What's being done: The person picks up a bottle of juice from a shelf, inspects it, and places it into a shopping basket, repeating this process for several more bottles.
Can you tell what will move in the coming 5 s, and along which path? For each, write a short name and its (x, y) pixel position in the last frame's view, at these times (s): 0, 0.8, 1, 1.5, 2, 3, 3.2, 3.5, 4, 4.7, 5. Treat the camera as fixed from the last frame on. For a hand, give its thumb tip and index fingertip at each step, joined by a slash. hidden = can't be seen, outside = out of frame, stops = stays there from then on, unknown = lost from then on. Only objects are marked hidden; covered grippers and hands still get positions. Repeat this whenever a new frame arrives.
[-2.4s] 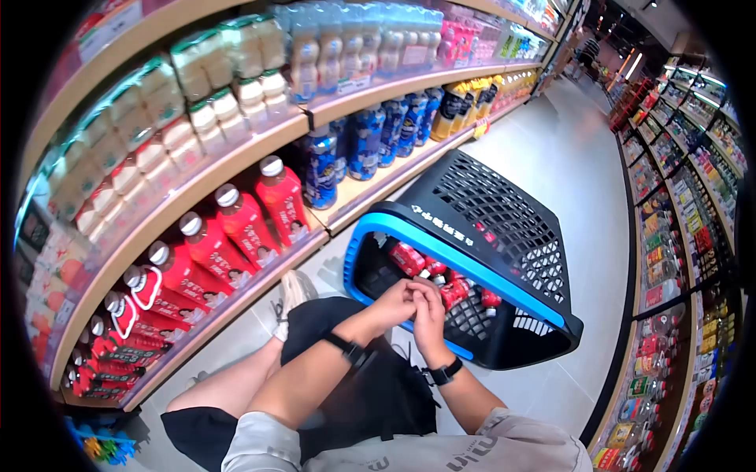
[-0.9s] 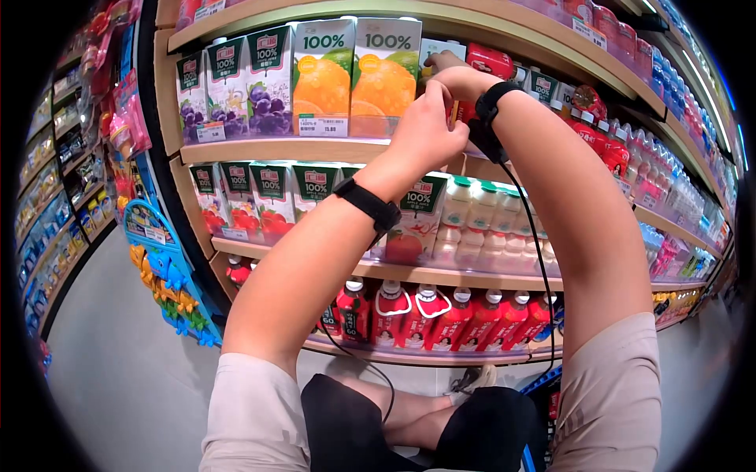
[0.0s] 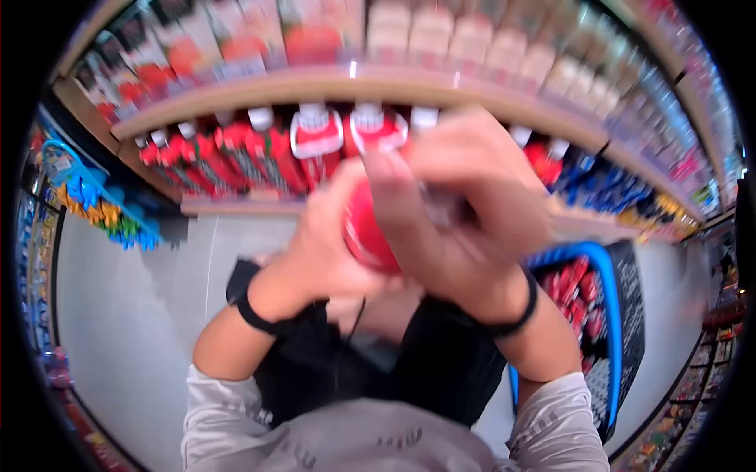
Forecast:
small red juice bottle with white cap: (380, 222) (358, 217) (353, 223) (361, 238) (358, 233) (352, 230) (351, 232) (352, 230) (350, 226) (374, 217) (357, 230)
left hand: (405, 253)/(393, 158) (334, 194)/(365, 197) (334, 198)/(361, 203) (340, 212)/(365, 215) (329, 211)/(364, 215) (334, 211)/(358, 213) (333, 209)/(358, 211) (326, 206)/(360, 209) (312, 209)/(344, 205) (316, 207)/(344, 211) (327, 208)/(359, 211)
right hand: (380, 156)/(399, 157) (359, 216)/(368, 191) (359, 217)/(362, 204) (382, 211)/(354, 217) (391, 210)/(367, 203) (378, 213)/(365, 206) (375, 220)/(357, 217) (374, 217)/(365, 206) (363, 220)/(366, 207) (375, 207)/(376, 202) (362, 224)/(363, 206)

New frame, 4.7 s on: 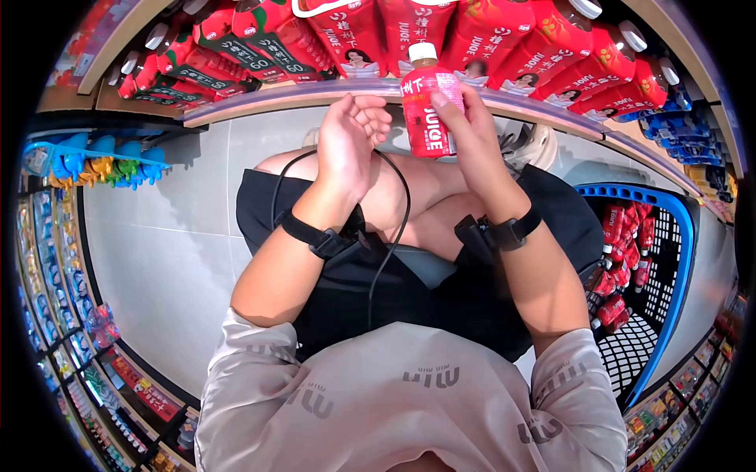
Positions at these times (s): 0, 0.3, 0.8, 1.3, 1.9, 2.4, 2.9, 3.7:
small red juice bottle with white cap: (431, 105) (405, 122) (393, 136) (409, 137) (408, 136) (413, 142) stops
left hand: (343, 92)/(385, 95) (360, 92)/(407, 95) (361, 94)/(402, 94) (383, 96)/(419, 106) (389, 99)/(417, 106) (394, 103)/(424, 111) stops
right hand: (434, 91)/(433, 83) (416, 115)/(415, 88) (388, 141)/(396, 99) (401, 127)/(418, 94) (397, 126)/(415, 99) (404, 129)/(416, 106) stops

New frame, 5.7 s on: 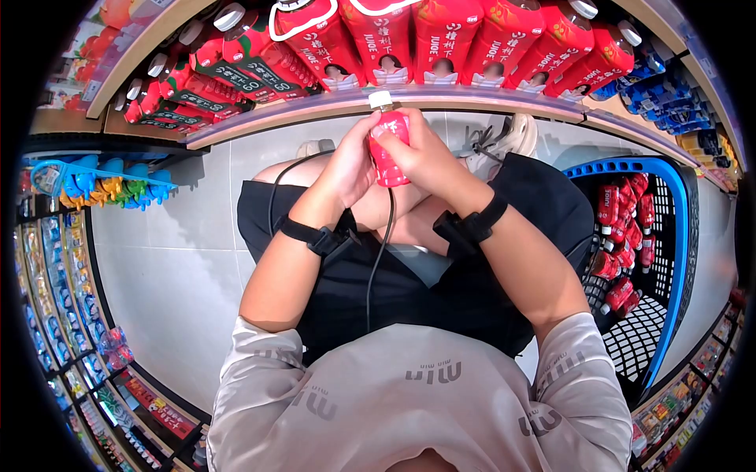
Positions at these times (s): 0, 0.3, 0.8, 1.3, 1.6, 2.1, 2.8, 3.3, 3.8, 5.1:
left hand: (375, 109)/(399, 116) (374, 109)/(400, 116) (375, 111)/(401, 115) (372, 110)/(397, 114) (374, 109)/(397, 117) (374, 110)/(400, 115) (373, 111)/(399, 116) (373, 110)/(399, 116) (373, 110)/(399, 117) (355, 104)/(391, 111)
right hand: (378, 130)/(394, 112) (378, 130)/(393, 113) (379, 132)/(394, 114) (376, 128)/(394, 112) (378, 130)/(393, 115) (378, 129)/(392, 114) (378, 130)/(393, 114) (378, 130)/(395, 113) (378, 131)/(393, 114) (449, 385)/(399, 352)

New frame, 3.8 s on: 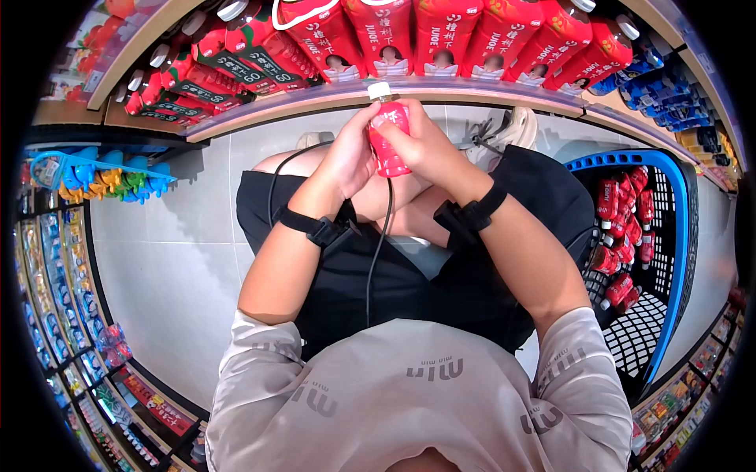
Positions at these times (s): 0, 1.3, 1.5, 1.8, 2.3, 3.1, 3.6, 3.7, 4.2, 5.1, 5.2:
small red juice bottle with white cap: (389, 133) (382, 130) (383, 127) (375, 126) (394, 125) (623, 251) (626, 256) hidden hidden hidden hidden
left hand: (374, 100)/(400, 107) (356, 93)/(391, 101) (354, 92)/(394, 101) (346, 88)/(390, 95) (362, 104)/(393, 94) (641, 260)/(630, 233) (653, 248)/(653, 239) (647, 244)/(646, 238) (448, 117)/(486, 99) unknown
right hand: (379, 120)/(394, 104) (456, 364)/(403, 326) (455, 435)/(428, 426) (401, 391)/(345, 387) (394, 128)/(406, 102) (640, 250)/(636, 236) (647, 260)/(644, 249) (640, 249)/(638, 241) (641, 210)/(641, 200) unknown

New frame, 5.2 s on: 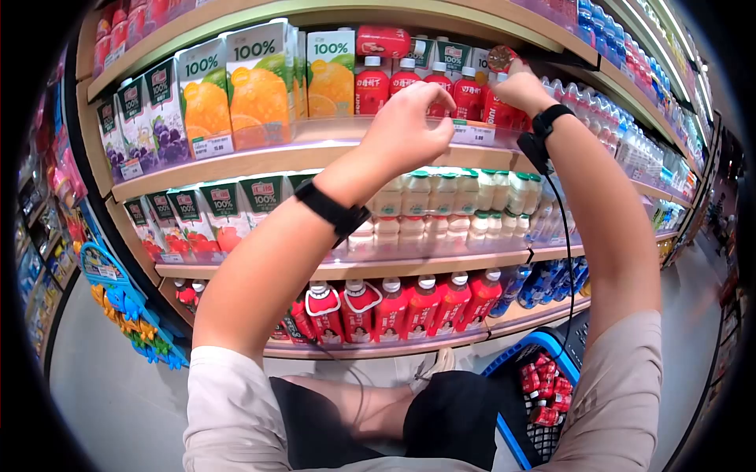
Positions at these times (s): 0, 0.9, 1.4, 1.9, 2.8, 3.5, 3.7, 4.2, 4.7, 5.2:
small red juice bottle with white cap: (502, 60) (494, 103) (445, 154) (387, 403) (347, 355) (349, 359) (347, 358) (347, 353) stops
small red juice bottle with white cap: (497, 106) (497, 106) (497, 106) (486, 100) (380, 353) (379, 356) (378, 362) (386, 354) stops
left hand: (448, 120)/(445, 106) (467, 144)/(460, 116) (477, 200)/(448, 118) (390, 407)/(393, 367) (331, 340)/(357, 340) (327, 344)/(355, 343) (327, 344)/(352, 341) (328, 339)/(358, 339) (334, 340)/(355, 341) (335, 343)/(353, 341)
right hand: (493, 79)/(515, 62) (487, 82)/(502, 77) (517, 33)/(504, 44) (476, 97)/(503, 92) (379, 336)/(376, 328) (379, 340)/(389, 331) (381, 341)/(385, 338) (385, 338)/(388, 334) (378, 341)/(387, 331) (372, 347)/(394, 333)

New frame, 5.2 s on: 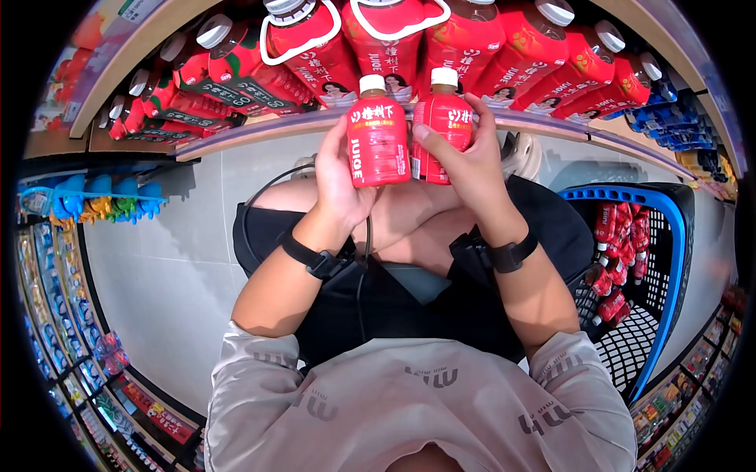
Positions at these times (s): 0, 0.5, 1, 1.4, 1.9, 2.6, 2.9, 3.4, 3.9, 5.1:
small red juice bottle with white cap: (377, 136) (376, 140) (379, 139) (379, 138) (380, 140) (378, 140) (387, 142) (439, 206) (568, 272) (532, 222)
small red juice bottle with white cap: (442, 132) (432, 143) (435, 141) (434, 140) (434, 141) (429, 140) (441, 137) (602, 292) (606, 267) hidden
left hand: (340, 114)/(380, 108) (340, 113)/(384, 112) (340, 113)/(380, 107) (341, 113)/(382, 108) (344, 114)/(382, 109) (348, 117)/(382, 112) (360, 117)/(398, 113) (422, 166)/(472, 166) (578, 248)/(590, 232) (513, 141)/(541, 172)
right hand: (419, 126)/(462, 97) (433, 121)/(438, 105) (422, 125)/(437, 103) (421, 127)/(440, 101) (421, 127)/(440, 102) (415, 135)/(443, 103) (433, 148)/(469, 92) (604, 311)/(632, 268) (623, 263)/(623, 265) (604, 159)/(592, 171)

